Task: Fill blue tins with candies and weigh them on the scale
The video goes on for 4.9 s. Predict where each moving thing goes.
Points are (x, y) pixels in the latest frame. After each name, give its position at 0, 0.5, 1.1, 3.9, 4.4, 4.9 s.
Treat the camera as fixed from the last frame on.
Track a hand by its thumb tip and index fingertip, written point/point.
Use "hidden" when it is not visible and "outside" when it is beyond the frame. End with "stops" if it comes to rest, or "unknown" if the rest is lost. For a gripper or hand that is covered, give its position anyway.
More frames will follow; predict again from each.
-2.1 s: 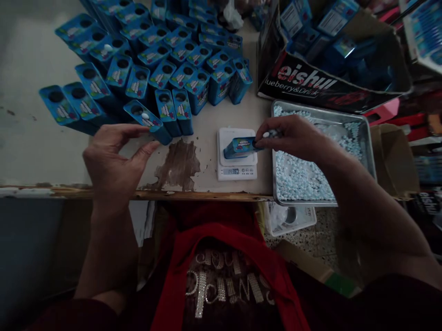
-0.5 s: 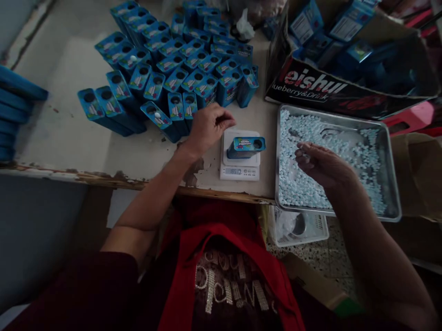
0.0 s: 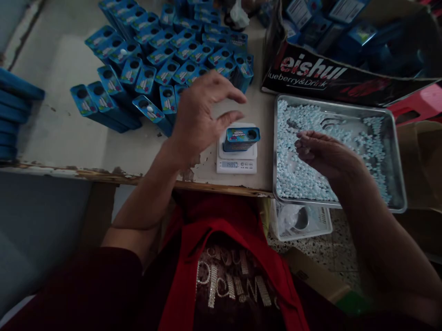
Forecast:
blue candy tin: (241, 138) (241, 138) (241, 139) hidden hidden (16, 74)
blue candy tin: (242, 74) (242, 74) (242, 74) (252, 108) (242, 132) (242, 132)
handful of pale blue candies: (303, 144) (288, 135) (269, 121) hidden hidden hidden
left hand: (242, 115)/(245, 106) (199, 112)/(195, 111) (224, 140)/(220, 117) unknown
right hand: (294, 141)/(299, 138) (252, 127)/(256, 123) (251, 132)/(254, 131) (259, 108)/(268, 109) (268, 130)/(272, 131) (283, 182)/(277, 165)

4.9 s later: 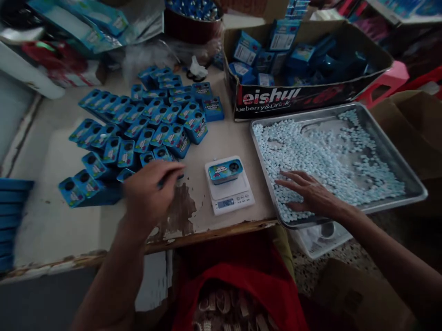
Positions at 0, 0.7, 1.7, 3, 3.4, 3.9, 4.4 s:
blue candy tin: (225, 172) (225, 172) (233, 168) (244, 168) (225, 175) stops
handful of pale blue candies: hidden hidden (306, 154) (328, 171) (304, 173) (269, 160) (250, 152)
left hand: (181, 167)/(186, 166) (224, 135)/(227, 130) (240, 175)/(232, 161) (255, 177)/(237, 161) (230, 186)/(212, 161) (155, 206)/(133, 186) (173, 202)/(153, 184)

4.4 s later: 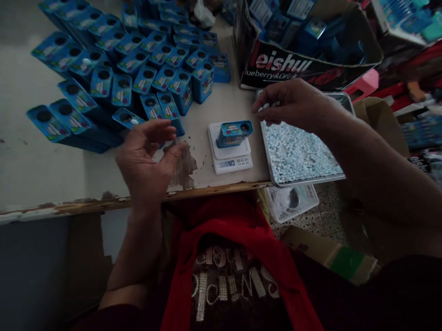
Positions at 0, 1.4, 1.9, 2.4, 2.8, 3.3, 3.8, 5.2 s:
blue candy tin: (234, 133) (240, 120) outside outside outside stops
blue candy tin: (128, 120) (128, 120) (128, 120) (128, 120) (137, 127) (207, 144) (233, 133) (234, 132)
left hand: (192, 142)/(170, 121) (237, 124)/(219, 108) outside outside outside (31, 150)/outside (174, 156)/(172, 149) (247, 121)/(241, 119)
right hand: (257, 118)/(255, 111) (286, 136)/(284, 132) unknown

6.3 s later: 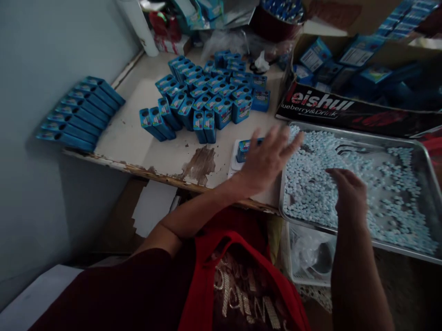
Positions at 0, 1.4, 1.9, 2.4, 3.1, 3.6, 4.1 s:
blue candy tin: (245, 150) hidden hidden hidden (137, 84) stops
blue candy tin: (210, 126) (258, 152) (257, 151) (257, 151) (269, 149) (309, 167) (308, 161)
handful of pale blue candies: hidden hidden hidden hidden (328, 171) (345, 169) (366, 175)
right hand: (328, 171)/(326, 175) (264, 153)/(269, 157) (307, 168)/(328, 158) (307, 172)/(310, 172) (340, 149)/(340, 164) (405, 136)/(360, 157) (372, 151)/(369, 166)

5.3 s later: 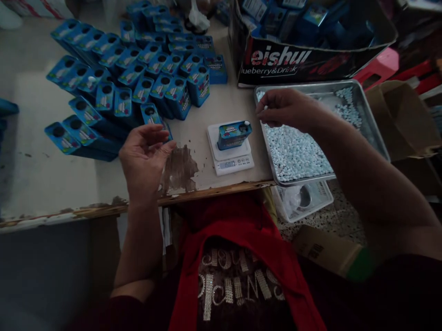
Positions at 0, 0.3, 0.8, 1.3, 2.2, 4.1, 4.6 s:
handful of pale blue candies: (276, 115) (257, 113) (251, 118) hidden hidden hidden hidden
left hand: (181, 142)/(161, 128) (172, 148)/(159, 133) (178, 152)/(167, 138) (182, 151)/(171, 136) (232, 140)/(227, 117) unknown
right hand: (250, 120)/(260, 105) (243, 124)/(246, 119) (238, 128)/(239, 127) (257, 116)/(259, 112) (243, 111)/(250, 114) (284, 139)/(285, 131) (279, 141)/(281, 140)

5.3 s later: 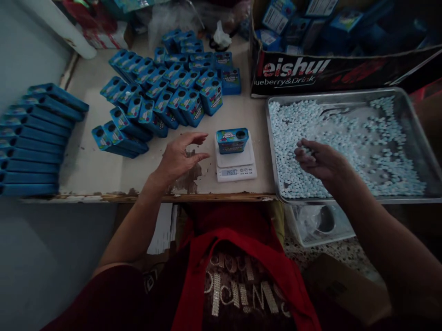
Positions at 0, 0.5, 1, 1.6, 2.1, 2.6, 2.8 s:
handful of pale blue candies: (305, 153) (259, 120) (252, 109) (250, 127) (292, 122) (305, 150) (301, 147)
left hand: (211, 154)/(207, 135) (195, 159)/(193, 143) (193, 156)/(193, 138) (196, 156)/(196, 138) (220, 131)/(219, 127) (244, 130)/(243, 126) (234, 120)/(224, 109)
right hand: (294, 143)/(301, 145) (239, 109)/(249, 116) (235, 120)/(245, 117) (237, 139)/(241, 132) (278, 112)/(291, 112) (294, 138)/(301, 139) (288, 129)/(297, 138)

